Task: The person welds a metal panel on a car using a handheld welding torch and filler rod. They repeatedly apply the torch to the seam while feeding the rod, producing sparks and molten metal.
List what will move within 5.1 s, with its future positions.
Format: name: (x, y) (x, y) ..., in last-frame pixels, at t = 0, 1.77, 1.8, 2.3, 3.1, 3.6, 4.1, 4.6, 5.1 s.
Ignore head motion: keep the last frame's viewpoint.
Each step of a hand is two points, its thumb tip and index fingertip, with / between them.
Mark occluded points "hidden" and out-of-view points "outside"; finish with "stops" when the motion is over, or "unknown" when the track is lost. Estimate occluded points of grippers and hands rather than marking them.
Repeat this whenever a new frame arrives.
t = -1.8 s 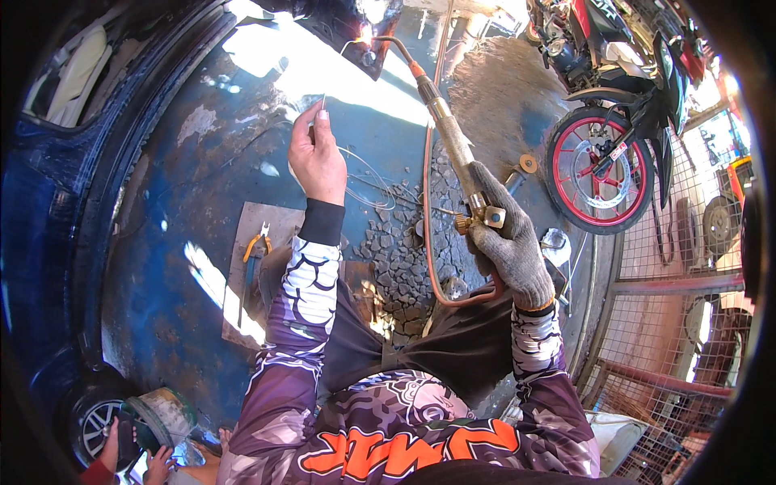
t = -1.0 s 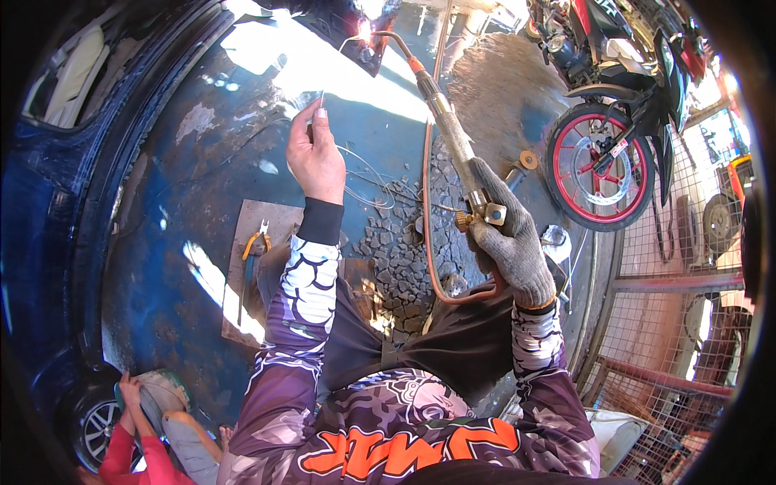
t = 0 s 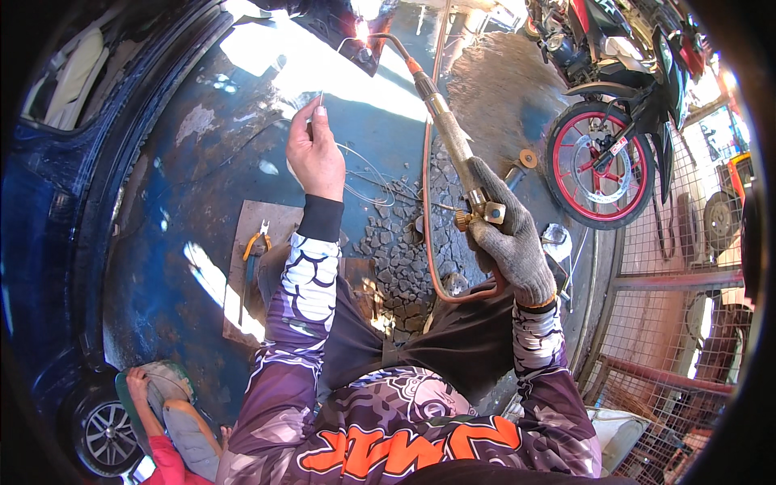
thin coiled filler wire: (321, 101) (322, 105) (322, 104) (324, 100) (337, 105) (344, 111) (341, 108) stops
left hand: (318, 109)/(322, 102) (319, 113)/(322, 105) (319, 111)/(322, 104) (321, 107)/(322, 100) (336, 115)/(339, 110) (342, 119)/(345, 111) (341, 116)/(345, 111) stops

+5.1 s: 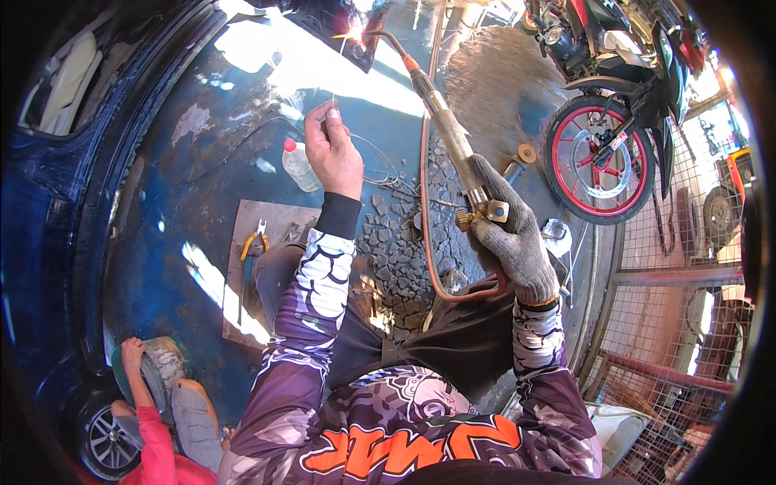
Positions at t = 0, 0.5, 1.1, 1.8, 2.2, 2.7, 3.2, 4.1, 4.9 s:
gas welding torch with hose: (447, 125) (446, 125) (447, 126) (448, 127) (448, 125) (449, 128) (448, 129) (434, 153) (417, 161)
thin coiled filler wire: (333, 103) (333, 103) (333, 103) (333, 103) (332, 103) (334, 103) (334, 103) (315, 132) (351, 148)
left hand: (332, 112)/(337, 108) (333, 112)/(337, 107) (333, 112)/(337, 108) (333, 111)/(337, 106) (332, 112)/(336, 107) (334, 112)/(338, 107) (334, 112)/(338, 108) (313, 140)/(318, 132) (342, 165)/(344, 153)
right hand: (477, 228)/(476, 165) (475, 228)/(475, 165) (477, 230)/(476, 166) (478, 230)/(475, 166) (478, 228)/(476, 165) (477, 230)/(477, 166) (478, 232)/(475, 168) (463, 244)/(452, 176) (464, 258)/(446, 190)

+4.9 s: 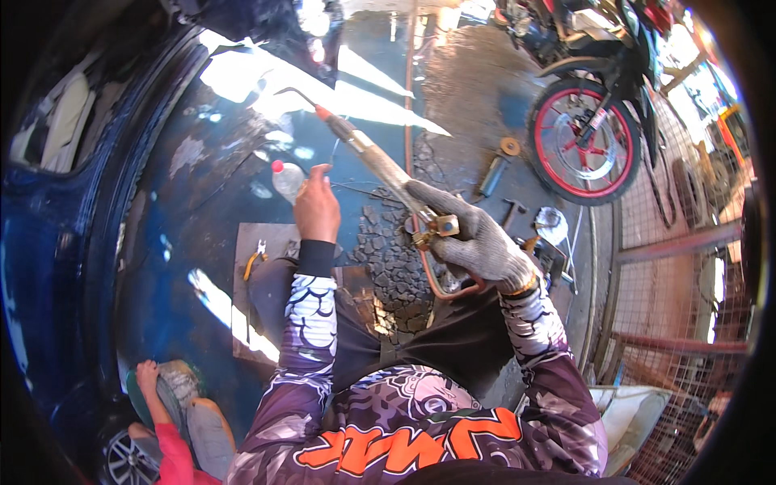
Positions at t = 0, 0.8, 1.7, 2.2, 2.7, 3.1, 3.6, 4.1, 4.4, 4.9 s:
gas welding torch with hose: (382, 165) (398, 142) (414, 130) stops
thin coiled filler wire: (331, 162) (331, 163) (325, 149) stops
left hand: (324, 179)/(325, 168) (328, 170)/(333, 167) (324, 155)/(328, 152) stops
right hand: (437, 249)/(413, 188) (450, 237)/(434, 177) (457, 225)/(450, 165) (454, 222)/(446, 164) (448, 224)/(440, 166) (450, 222)/(443, 164) stops

